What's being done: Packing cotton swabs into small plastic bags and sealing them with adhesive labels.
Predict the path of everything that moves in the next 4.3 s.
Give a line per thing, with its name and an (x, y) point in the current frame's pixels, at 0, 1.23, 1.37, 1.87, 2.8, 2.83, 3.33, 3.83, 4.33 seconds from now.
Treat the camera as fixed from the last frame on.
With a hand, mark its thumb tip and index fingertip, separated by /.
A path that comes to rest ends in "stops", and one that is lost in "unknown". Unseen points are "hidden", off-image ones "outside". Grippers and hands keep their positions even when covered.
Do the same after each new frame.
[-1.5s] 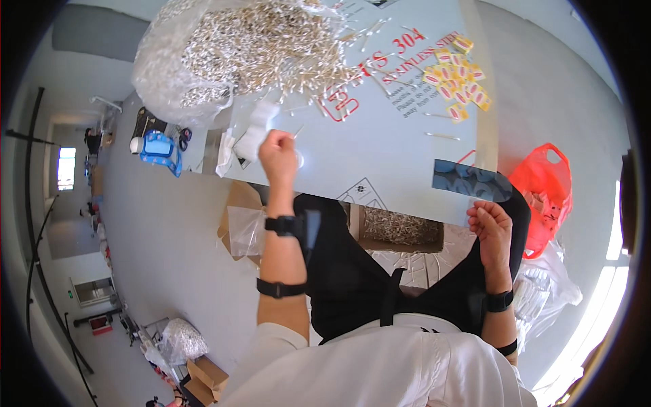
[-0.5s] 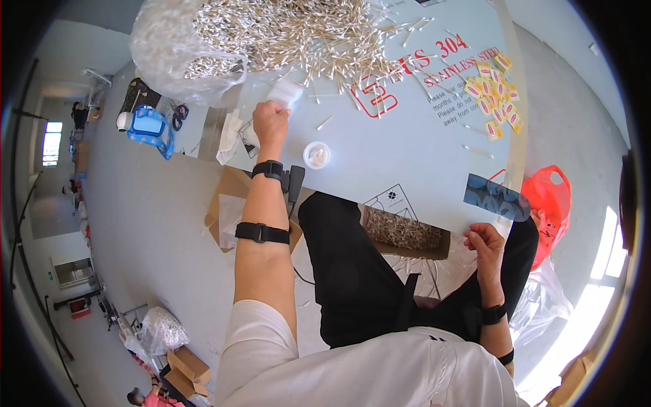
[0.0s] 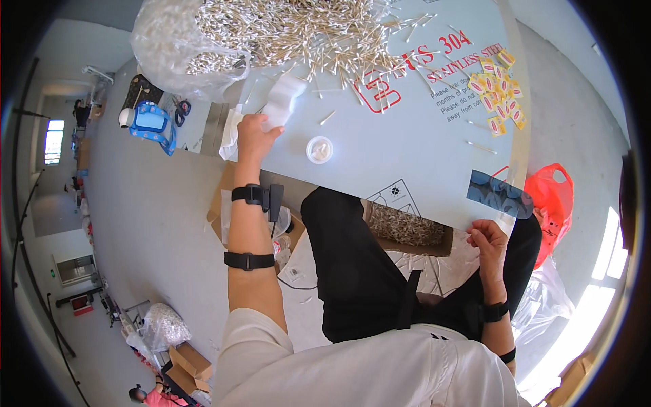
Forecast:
small clear plastic bag: hidden hidden hidden (449, 247) (497, 254) (498, 254) (507, 260) (493, 268) (494, 269)
left hand: (273, 128)/(265, 120) (326, 156)/(326, 151) (401, 220)/(401, 218) (314, 146)/(315, 145) (481, 238)/(482, 250) (482, 242)/(482, 251) (494, 259)/(486, 264) (498, 265)/(486, 270) (498, 264)/(490, 269)
right hand: (474, 230)/(473, 225) (433, 228)/(442, 205) (425, 226)/(436, 198) (451, 233)/(448, 240) (505, 256)/(515, 245) (505, 258)/(515, 247) (518, 278)/(534, 260) (502, 266)/(498, 267) (504, 264)/(500, 262)

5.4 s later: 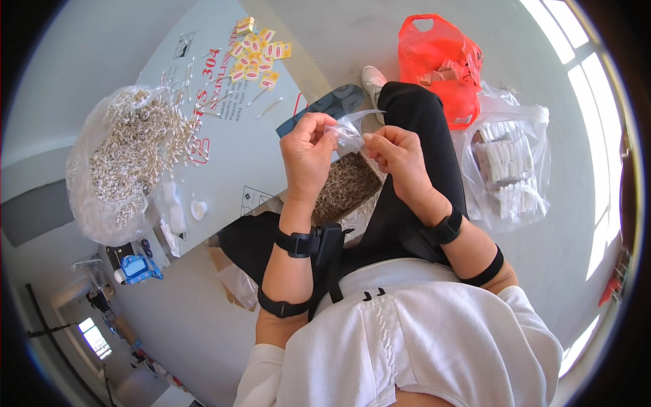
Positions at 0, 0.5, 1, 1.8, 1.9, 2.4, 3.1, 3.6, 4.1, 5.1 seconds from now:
small clear plastic bag: (354, 129) (371, 82) (376, 83) (354, 98) (351, 100) (352, 102) (357, 103) stops
left hand: (335, 131)/(334, 123) (354, 78)/(354, 72) (354, 80)/(356, 76) (331, 93)/(326, 95) (329, 96)/(324, 98) (324, 101)/(315, 100) (281, 115)/(274, 114) (285, 132)/(279, 129) (234, 147)/(228, 150) (238, 120)/(233, 115)
right hand: (364, 140)/(368, 152) (372, 94)/(374, 97) unknown

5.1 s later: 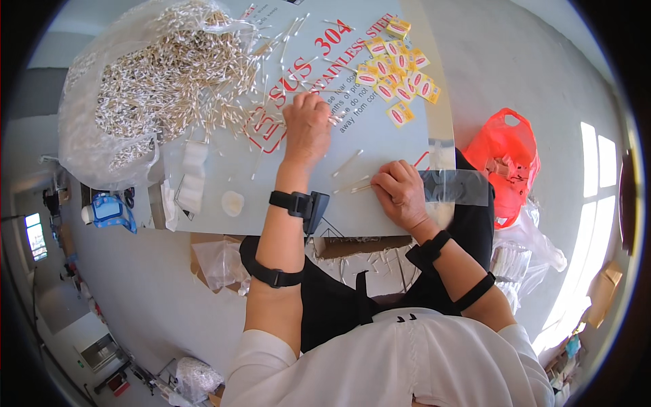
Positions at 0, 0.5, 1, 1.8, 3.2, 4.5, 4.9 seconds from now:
left hand: (327, 120)/(326, 112) (318, 195)/(314, 184) (348, 169)/(347, 160) (310, 171)/(308, 161) (352, 241)/(351, 240) (325, 156)/(318, 141) (345, 159)/(345, 147)
right hand: (378, 186)/(379, 183) (377, 187)/(378, 184) (378, 192)/(381, 189) (380, 181)/(382, 168) (378, 162)/(377, 157) (388, 164)/(383, 151) (389, 165)/(389, 156)

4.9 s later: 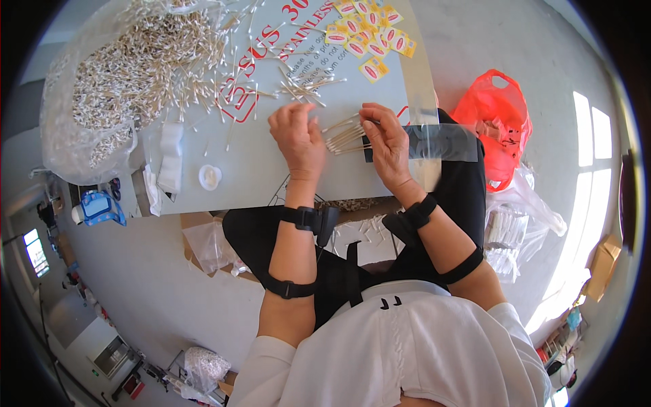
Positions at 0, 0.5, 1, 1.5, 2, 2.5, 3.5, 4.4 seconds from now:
bunch of cotton swabs: (346, 135) (347, 137) (349, 137) (342, 138) (348, 140) (348, 140) (360, 140) (369, 141)
left hand: (321, 121)/(320, 107) (318, 92)/(314, 88) (294, 112)/(283, 110) (288, 113)/(288, 110) (303, 109)/(304, 105) (325, 114)/(326, 111) (325, 110)/(326, 94) (348, 133)/(329, 104)
right hand: (366, 121)/(366, 113) (363, 123)/(364, 115) (375, 114)/(375, 101) (360, 120)/(358, 120) (347, 108)/(346, 102) (357, 101)/(354, 93) (377, 105)/(374, 89) (395, 117)/(387, 103)

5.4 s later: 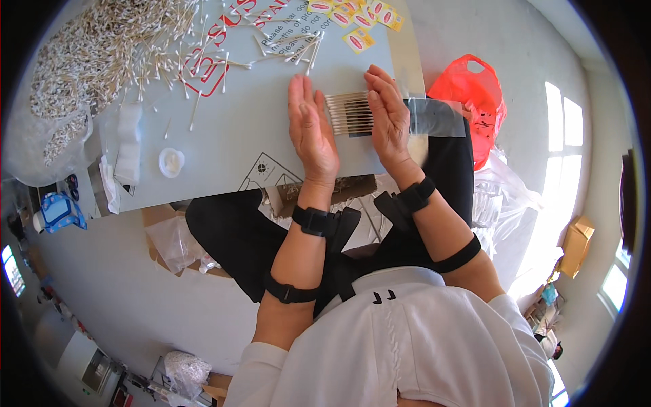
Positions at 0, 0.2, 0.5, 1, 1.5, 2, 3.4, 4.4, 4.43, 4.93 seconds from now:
left hand: (307, 103)/(298, 75) (277, 116)/(273, 89) (241, 118)/(253, 97) (234, 121)/(255, 93) (256, 108)/(262, 92) (255, 109)/(256, 96) (260, 107)/(264, 92) (323, 92)/(328, 72) (322, 92)/(327, 72) (360, 140)/(343, 92)
right hand: (372, 92)/(366, 76) (365, 104)/(364, 79) (342, 148)/(360, 91) (347, 147)/(367, 83) (350, 137)/(366, 84) (367, 98)/(367, 95) (380, 139)/(384, 131) (395, 97)/(384, 79) (398, 97)/(386, 80) (397, 128)/(397, 124)

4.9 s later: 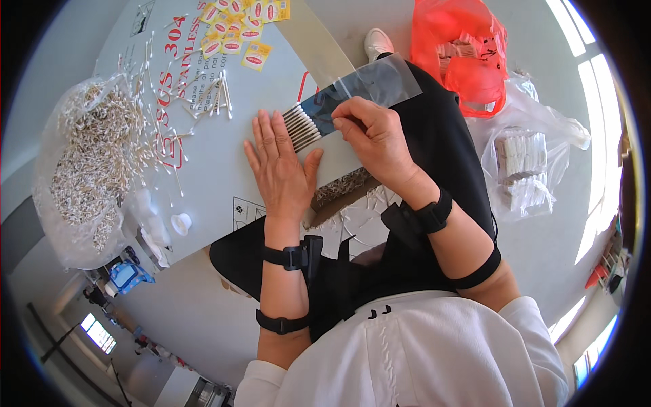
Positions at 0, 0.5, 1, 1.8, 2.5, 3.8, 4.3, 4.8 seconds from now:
left hand: (320, 146)/(275, 111) (320, 146)/(275, 111) (323, 144)/(276, 110) (325, 144)/(277, 111) (325, 143)/(278, 111) (332, 143)/(284, 111) (331, 143)/(284, 113) (257, 131)/(241, 108)
right hand: (342, 119)/(340, 116) (330, 134)/(326, 130) (330, 133)/(323, 126) (326, 124)/(317, 114) (326, 124)/(316, 115) (251, 86)/(251, 86) (287, 98)/(289, 97) (308, 90)/(296, 75)

